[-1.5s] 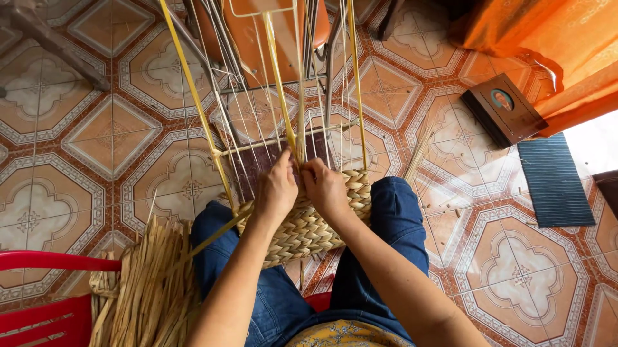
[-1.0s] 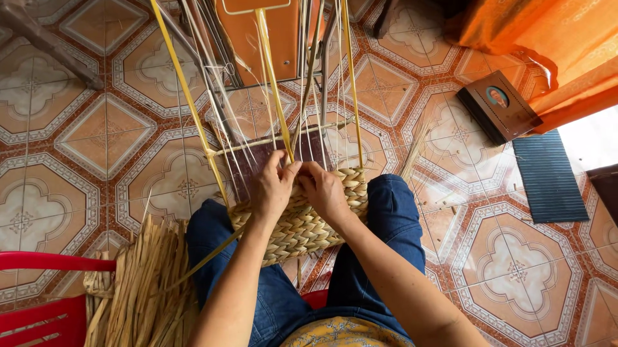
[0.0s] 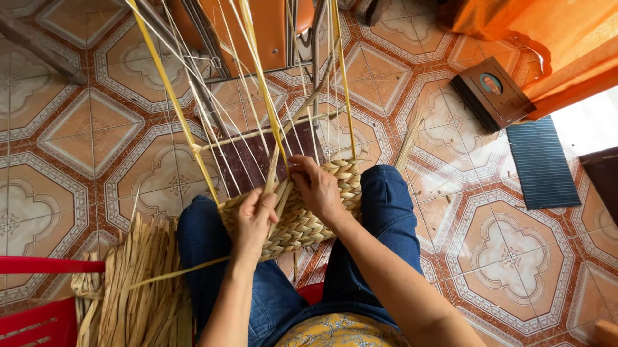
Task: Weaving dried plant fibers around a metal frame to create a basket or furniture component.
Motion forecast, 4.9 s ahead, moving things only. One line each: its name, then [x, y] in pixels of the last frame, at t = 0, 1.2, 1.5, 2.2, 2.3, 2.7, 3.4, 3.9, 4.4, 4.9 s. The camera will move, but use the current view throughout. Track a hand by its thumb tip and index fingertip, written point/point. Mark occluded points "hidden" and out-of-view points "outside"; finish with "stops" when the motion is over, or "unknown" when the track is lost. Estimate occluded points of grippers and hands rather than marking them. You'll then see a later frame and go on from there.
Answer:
dried fiber strand: [304, 108] [229, 212] [187, 241] [206, 178] [211, 160] [148, 217] [176, 228] [248, 195] [171, 213] [61, 160]
dried fiber strand: [193, 269] [243, 256] [247, 239] [158, 234] [167, 231] [178, 239] [177, 117] [153, 157] [179, 168] [255, 185]
left hand: [264, 192]/[270, 188] [192, 224]/[205, 220] [247, 229]/[236, 228] [278, 185]/[265, 183] [276, 177]/[268, 171] [240, 166]/[252, 151] [246, 199]/[241, 185] [245, 200]/[237, 192] [255, 171]/[259, 157] [223, 172]/[209, 142]
right hand: [296, 173]/[294, 156] [293, 173]/[289, 160] [294, 172]/[290, 158] [276, 172]/[277, 166] [280, 169]/[280, 164] [279, 164]/[278, 165] [273, 166]/[269, 160] [265, 174]/[266, 166] [271, 168]/[270, 161] [262, 170]/[269, 173]

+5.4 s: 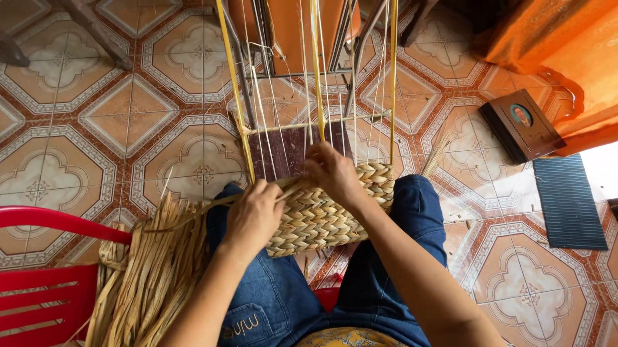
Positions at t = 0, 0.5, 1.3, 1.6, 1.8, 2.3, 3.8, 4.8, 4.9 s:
dried fiber strand: [208, 205] [198, 231] [190, 172] [201, 202] [210, 194] [208, 192] [237, 197] [178, 185] [184, 201]
dried fiber strand: [295, 183] [247, 137] [279, 195] [211, 262] [191, 261] [215, 158] hidden hidden [256, 204]
left hand: [285, 205]/[276, 197] [294, 189]/[284, 180] [273, 178]/[270, 173] [282, 200]/[275, 179] [262, 191]/[266, 177] [276, 181]/[277, 172] [237, 202]/[232, 199] [260, 185]/[248, 167] [251, 187]/[243, 183]
right hand: [309, 161]/[310, 160] [295, 173]/[296, 169] [293, 173]/[294, 169] [295, 170]/[298, 164] [301, 162]/[299, 159] [289, 172]/[290, 168] [270, 193]/[265, 179] [273, 178]/[269, 173] [270, 181]/[271, 178]

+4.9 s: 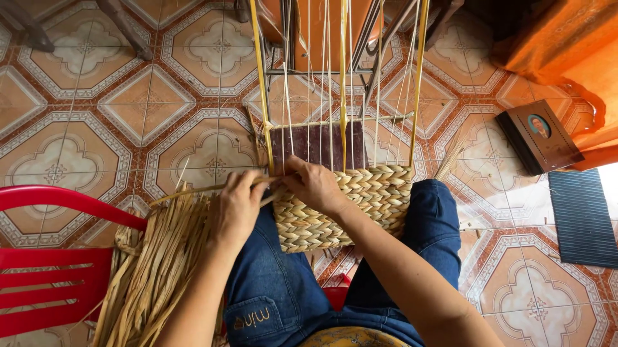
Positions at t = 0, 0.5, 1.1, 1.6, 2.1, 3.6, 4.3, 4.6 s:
dried fiber strand: [198, 191] [222, 201] [259, 190] [251, 245] [246, 247] [186, 201] [279, 150] [291, 150]
dried fiber strand: [268, 199] [242, 161] [204, 107] [280, 100] [283, 115] [167, 168] [219, 167] [184, 172]
left hand: [265, 182]/[256, 176] [271, 200]/[271, 184] [263, 183]/[259, 177] [261, 155]/[275, 152] [257, 168]/[260, 169] [255, 182]/[259, 181] [268, 182]/[272, 180] [263, 181]/[271, 169]
right hand: [283, 176]/[284, 173] [295, 160]/[293, 158] [280, 175]/[284, 165] [274, 166]/[274, 167] [296, 163]/[288, 157] [248, 170]/[250, 168] [282, 167]/[282, 149] [295, 175]/[293, 162]

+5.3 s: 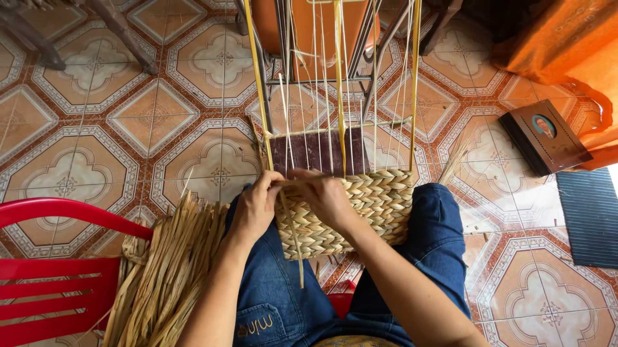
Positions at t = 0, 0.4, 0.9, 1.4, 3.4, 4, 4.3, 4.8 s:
dried fiber strand: [294, 236] [304, 217] [310, 202] [308, 172] [322, 180] [311, 179] stops
dried fiber strand: [288, 182] [323, 161] [307, 179] hidden hidden hidden hidden hidden
long dried fiber strand: hidden hidden hidden hidden hidden hidden [167, 232] [172, 180]
left hand: [277, 185]/[279, 181] [276, 178]/[283, 171] [281, 168]/[286, 170] [292, 178]/[293, 174] unknown
right hand: [297, 182]/[293, 177] [290, 187]/[288, 181] [328, 185]/[338, 185] [309, 173]/[303, 169] [330, 178]/[339, 176] [329, 178]/[338, 175] stops

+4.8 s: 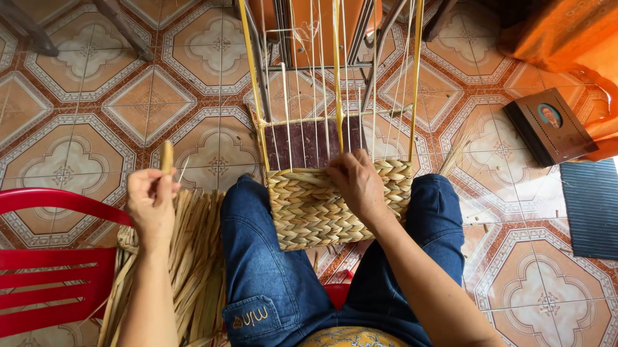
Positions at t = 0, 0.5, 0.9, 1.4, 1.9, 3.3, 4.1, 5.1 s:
dried fiber strand: [309, 178] [352, 187] [352, 187] [352, 187] [352, 187] [316, 172] [336, 188] [349, 192]
long dried fiber strand: [166, 173] [251, 214] [232, 241] [467, 87] [372, 155] [407, 181] [422, 202] [379, 131]
left hand: [168, 178]/[162, 174] [257, 218]/[244, 208] [191, 284]/[187, 260] [205, 254]/[184, 239] [291, 166]/[289, 160] [299, 171]/[301, 169] [303, 164]/[309, 160] [307, 164]/[301, 167]
right hand: [330, 171]/[336, 165] [278, 197]/[272, 191] [302, 180]/[298, 180] [606, 136]/[606, 131] [391, 165]/[394, 152] [316, 165]/[320, 161] [324, 167]/[329, 156] [324, 167]/[324, 158]

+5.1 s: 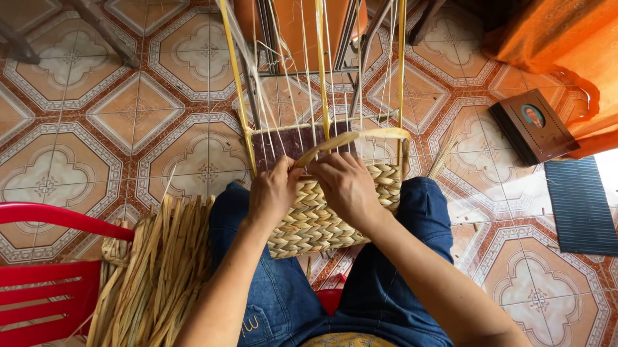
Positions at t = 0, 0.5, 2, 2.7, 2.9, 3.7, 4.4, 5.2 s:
dried fiber strand: [334, 198] [339, 200] hidden hidden hidden hidden [315, 230] [344, 199]
long dried fiber strand: [367, 134] [384, 132] [403, 177] [401, 184] [398, 190] [367, 173] [376, 138] [376, 146]
left hand: [298, 169]/[292, 172] [295, 168]/[297, 165] [313, 175]/[315, 172] [306, 165]/[306, 164] [310, 167]/[310, 168] [304, 164]/[300, 151] [327, 186]/[323, 183] [316, 164]/[318, 161]
right hand: [314, 173]/[313, 163] [347, 142]/[340, 146] [327, 177]/[328, 173] [316, 165]/[318, 159] [319, 176]/[323, 167] [338, 192]/[346, 182] [327, 166]/[328, 154] [335, 149]/[329, 140]

